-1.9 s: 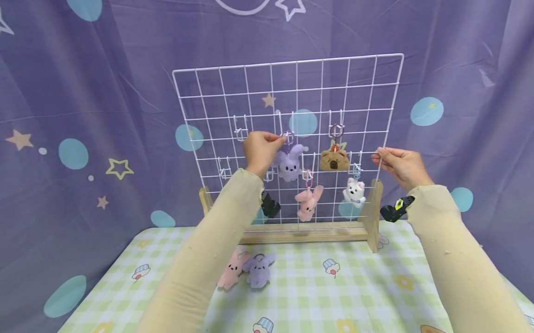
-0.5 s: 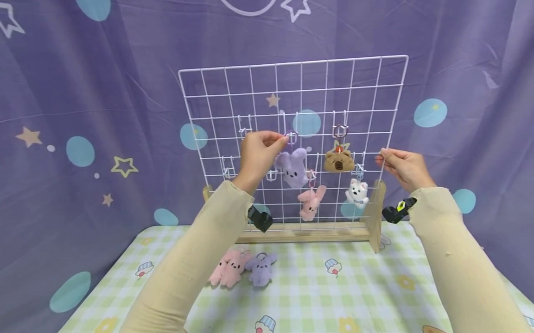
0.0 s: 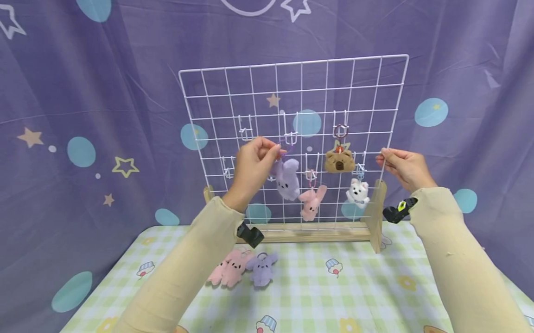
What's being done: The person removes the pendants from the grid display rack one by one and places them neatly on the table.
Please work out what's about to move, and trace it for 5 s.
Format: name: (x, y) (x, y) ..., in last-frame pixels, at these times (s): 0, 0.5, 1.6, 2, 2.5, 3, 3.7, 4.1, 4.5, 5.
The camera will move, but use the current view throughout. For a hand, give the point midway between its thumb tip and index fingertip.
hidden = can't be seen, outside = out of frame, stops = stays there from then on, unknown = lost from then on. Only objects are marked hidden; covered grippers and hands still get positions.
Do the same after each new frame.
purple plush bunny keychain: (288, 181) (281, 194) (286, 267) (287, 279) (287, 275) (290, 273) stops
left hand: (274, 149) (266, 165) (269, 244) (270, 257) (272, 248) (278, 242) (282, 239) (283, 239) (283, 236) (287, 207)

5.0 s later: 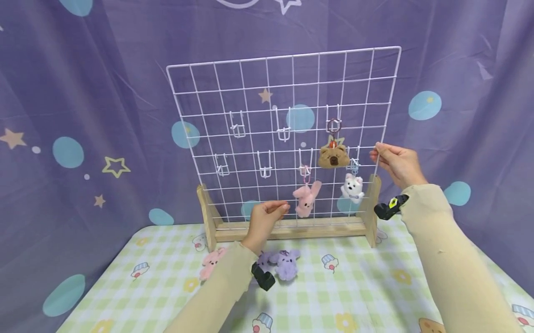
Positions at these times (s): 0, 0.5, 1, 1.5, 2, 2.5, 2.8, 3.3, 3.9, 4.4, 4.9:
pink plush bunny keychain: (305, 201) (305, 201) (305, 201) (307, 202) (303, 200) (305, 200) (306, 200) (309, 209) (312, 237) (315, 262) (321, 270)
left hand: (282, 204) (291, 179) (296, 176) (300, 180) (298, 175) (299, 170) (299, 168) (304, 174) (309, 204) (314, 232) (319, 240)

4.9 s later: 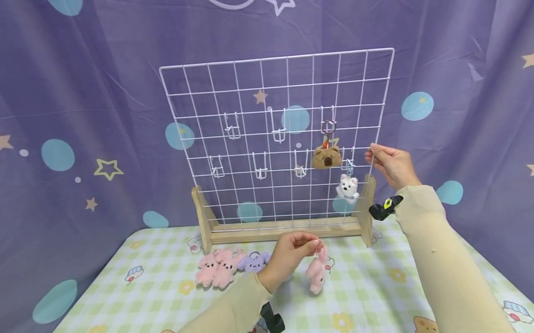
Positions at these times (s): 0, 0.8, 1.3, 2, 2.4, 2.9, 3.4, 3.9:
left hand: (314, 241) (305, 234) (304, 233) (298, 230) (295, 229) (295, 208) (303, 172) (313, 140)

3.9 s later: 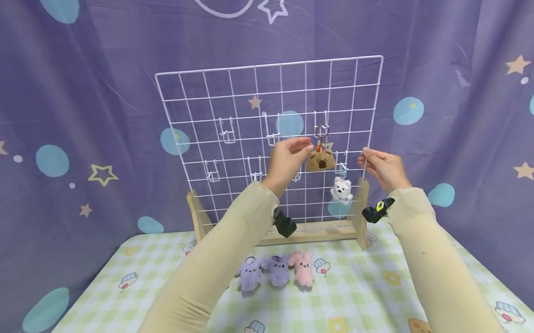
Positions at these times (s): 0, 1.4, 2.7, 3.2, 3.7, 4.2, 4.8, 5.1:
brown plush capybara keychain: (320, 161) (320, 162) (336, 206) (330, 237) (330, 260) (332, 275) (329, 275) (328, 271)
left hand: (307, 144) (312, 130) (325, 171) (320, 207) (319, 232) (322, 248) stops

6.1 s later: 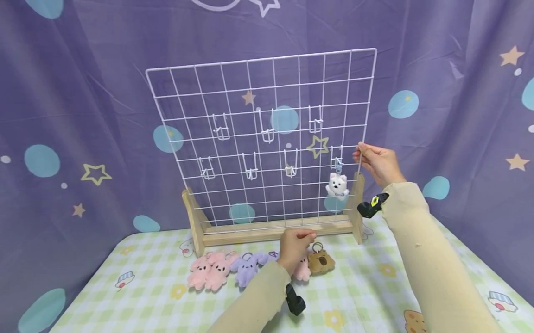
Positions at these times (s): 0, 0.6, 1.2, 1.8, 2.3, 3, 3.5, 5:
white plush bear keychain: (337, 186) (337, 186) (337, 186) (339, 187) (341, 186) (343, 192) (333, 226) (345, 259)
left hand: (310, 233) (320, 191) (326, 169) (333, 168) (335, 169) (336, 174) (325, 209) (334, 240)

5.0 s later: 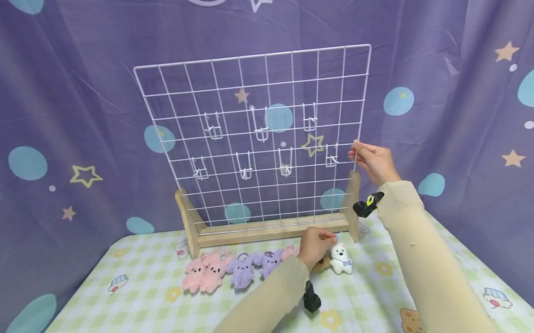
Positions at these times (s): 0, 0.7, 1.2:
left hand: (330, 239) (327, 237) (315, 233)

